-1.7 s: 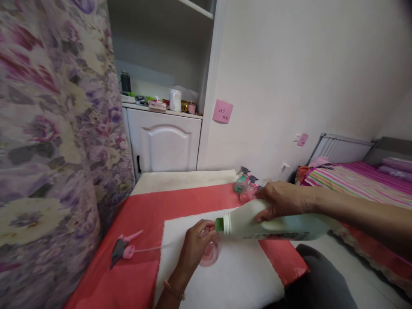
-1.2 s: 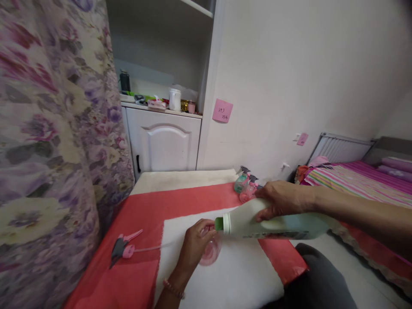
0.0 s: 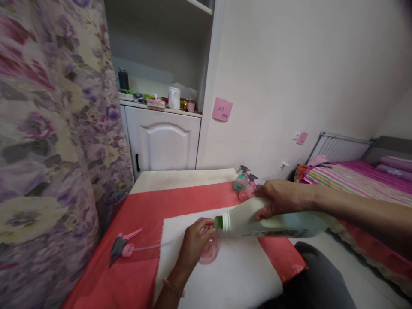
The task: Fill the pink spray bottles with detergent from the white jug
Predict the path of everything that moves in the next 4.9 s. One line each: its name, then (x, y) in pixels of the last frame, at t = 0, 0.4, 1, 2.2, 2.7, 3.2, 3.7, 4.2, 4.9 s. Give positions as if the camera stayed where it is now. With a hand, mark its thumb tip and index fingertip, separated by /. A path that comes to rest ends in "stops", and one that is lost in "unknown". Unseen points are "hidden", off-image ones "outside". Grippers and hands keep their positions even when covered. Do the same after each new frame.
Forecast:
white detergent jug: (274, 221) (275, 220) (274, 220) (274, 220) (274, 219) (275, 230) (275, 241) (242, 205) (208, 196)

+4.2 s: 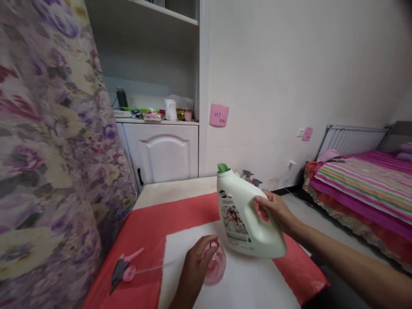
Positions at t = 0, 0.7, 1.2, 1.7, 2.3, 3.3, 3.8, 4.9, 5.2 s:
white detergent jug: (246, 216) (211, 207) stops
pink spray bottle: (214, 265) (214, 265) (214, 265) (214, 265) (240, 278) stops
grey and pink spray head with tube: (123, 270) (123, 270) (123, 270) (123, 270) (123, 270) (125, 269) (129, 269) (163, 262) (178, 259)
left hand: (216, 246)/(219, 239) (214, 249)/(216, 239) (205, 263)/(199, 246) (182, 290)/(177, 285) (194, 305)/(190, 280) (137, 264)/(131, 265) (141, 260)/(137, 269) unknown
right hand: (254, 198)/(261, 207) (217, 210)/(216, 215) (236, 278)/(233, 248) (213, 279)/(215, 245) (241, 295)/(240, 256) (245, 288)/(243, 261) (246, 281)/(243, 260) (246, 290)/(243, 258) (244, 291)/(242, 257)

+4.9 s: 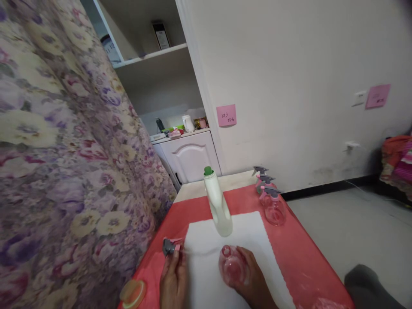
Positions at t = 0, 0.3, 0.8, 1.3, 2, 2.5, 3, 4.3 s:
grey and pink spray head with tube: (161, 240) (161, 240) (182, 236) (200, 227) (224, 240) (220, 239) stops

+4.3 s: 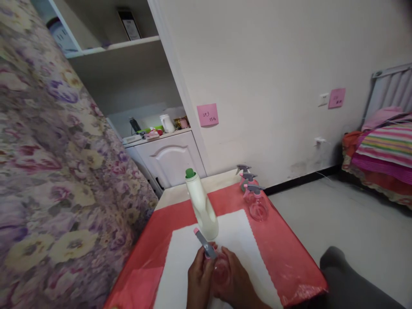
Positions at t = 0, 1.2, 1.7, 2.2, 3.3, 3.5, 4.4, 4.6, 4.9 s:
pink spray bottle: (221, 271) (230, 294) (234, 296) (233, 294) (220, 287) (222, 287) (223, 284) (225, 285) (230, 286)
grey and pink spray head with tube: (205, 244) (206, 246) (207, 251) (206, 251) (185, 251) (186, 248) (190, 248) (193, 246) (198, 246)
left hand: (214, 255)/(214, 246) (209, 261)/(216, 250) (212, 265)/(219, 255) (209, 263)/(219, 258) (193, 258)/(197, 255) (192, 259)/(196, 250) (196, 255)/(201, 247) (198, 255)/(204, 248) (202, 258)/(210, 251)
right hand: (218, 285)/(223, 249) (234, 282)/(220, 272) (235, 278)/(218, 281) (241, 273)/(218, 272) (231, 301)/(219, 280) (238, 303)/(221, 272) (237, 305)/(225, 265) (239, 275)/(221, 277) (239, 263)/(222, 289)

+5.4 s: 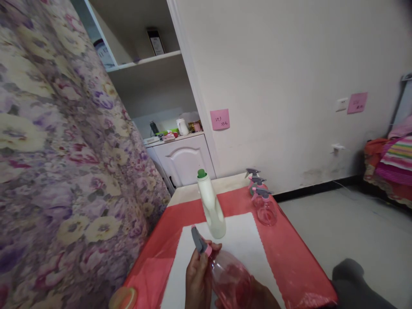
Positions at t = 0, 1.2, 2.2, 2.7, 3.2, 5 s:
right hand: (247, 275)/(227, 281) (243, 263)/(226, 273) (241, 262)/(224, 274) (237, 266)/(224, 269) (242, 262)/(222, 278) (244, 262)/(225, 265)

